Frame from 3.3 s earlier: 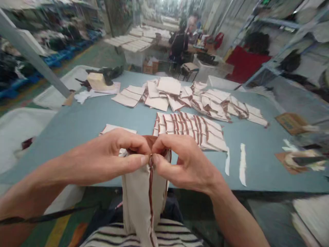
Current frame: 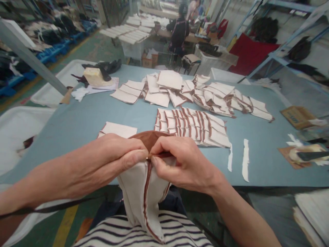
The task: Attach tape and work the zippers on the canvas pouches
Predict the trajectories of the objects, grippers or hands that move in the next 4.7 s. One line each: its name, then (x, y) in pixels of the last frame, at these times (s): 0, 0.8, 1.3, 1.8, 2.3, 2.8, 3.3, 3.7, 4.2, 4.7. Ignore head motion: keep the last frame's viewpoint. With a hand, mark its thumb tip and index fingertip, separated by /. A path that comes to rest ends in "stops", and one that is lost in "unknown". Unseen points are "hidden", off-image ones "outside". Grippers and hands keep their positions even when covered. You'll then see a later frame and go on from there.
cream canvas pouch with brown zipper trim: (144, 187) (151, 194) (149, 188) (146, 176) (151, 173) (161, 176) (158, 183) (156, 189) (148, 193) (155, 190)
right hand: (157, 158)/(157, 164) (140, 168)/(167, 164) (145, 163)/(158, 160) (147, 152)/(164, 145) (165, 147)/(179, 150) (162, 144)/(167, 153) (157, 149)/(165, 157) (150, 154)/(163, 158) (157, 156)/(161, 161) (155, 161)/(159, 161)

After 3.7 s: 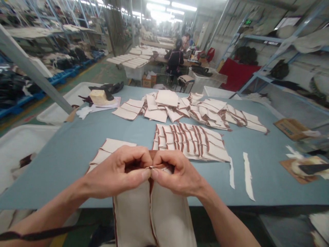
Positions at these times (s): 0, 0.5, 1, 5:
cream canvas pouch with brown zipper trim: (152, 209) (145, 213) (152, 210) (216, 226)
left hand: (149, 172)/(142, 178) (140, 170)/(144, 180) (141, 175)/(148, 181) (210, 230)/(191, 216)
right hand: (148, 174)/(159, 177) (154, 176)/(158, 181) (152, 180)/(156, 181) (232, 228)/(227, 236)

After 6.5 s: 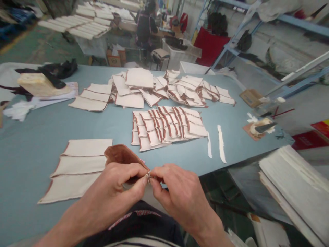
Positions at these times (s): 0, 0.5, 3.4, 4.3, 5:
cream canvas pouch with brown zipper trim: (145, 192) (189, 194) hidden (144, 189) (174, 194)
white tape strip: (209, 145) (209, 145) (217, 143) (155, 170) (179, 173)
left hand: (143, 177)/(147, 192) (170, 178)/(170, 188) unknown
right hand: (153, 175)/(151, 180) (182, 173)/(182, 180) (221, 134)/(208, 134) (155, 167)/(161, 179) (182, 165)/(183, 172)

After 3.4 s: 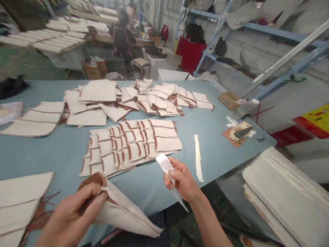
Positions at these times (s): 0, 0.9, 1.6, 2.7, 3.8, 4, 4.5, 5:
white tape strip: (170, 177) outside outside outside outside outside outside outside
right hand: (166, 170)/(159, 166) outside outside outside outside outside outside outside/(15, 229)

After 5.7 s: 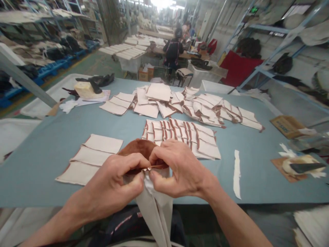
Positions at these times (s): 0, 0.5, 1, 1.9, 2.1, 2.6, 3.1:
cream canvas pouch with brown zipper trim: (153, 200) (146, 206) (146, 204) (141, 218) (143, 219) (147, 237) (152, 224)
white tape strip: (151, 187) (156, 198) (155, 198) (145, 211) (146, 211) (149, 230) (156, 208)
left hand: (142, 174)/(147, 181) (136, 172)/(147, 178) (143, 168)/(137, 185) (139, 194)/(124, 204) (142, 196)/(129, 203) (144, 196)/(130, 210) (146, 196)/(126, 219)
right hand: (154, 173)/(157, 173) (149, 180)/(152, 180) (155, 179)/(155, 183) (142, 187)/(151, 194) (144, 186)/(150, 195) (145, 196)/(159, 204) (159, 180)/(151, 178)

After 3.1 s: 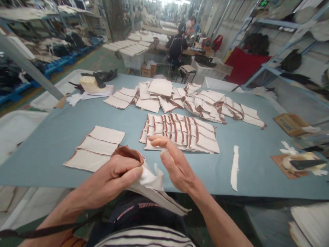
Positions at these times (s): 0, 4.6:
cream canvas pouch with brown zipper trim: (148, 189) (143, 130)
white tape strip: (235, 168) (210, 160)
left hand: (143, 167)/(126, 185) (189, 150)/(192, 166)
right hand: (155, 154)/(148, 154) (220, 163)/(222, 171)

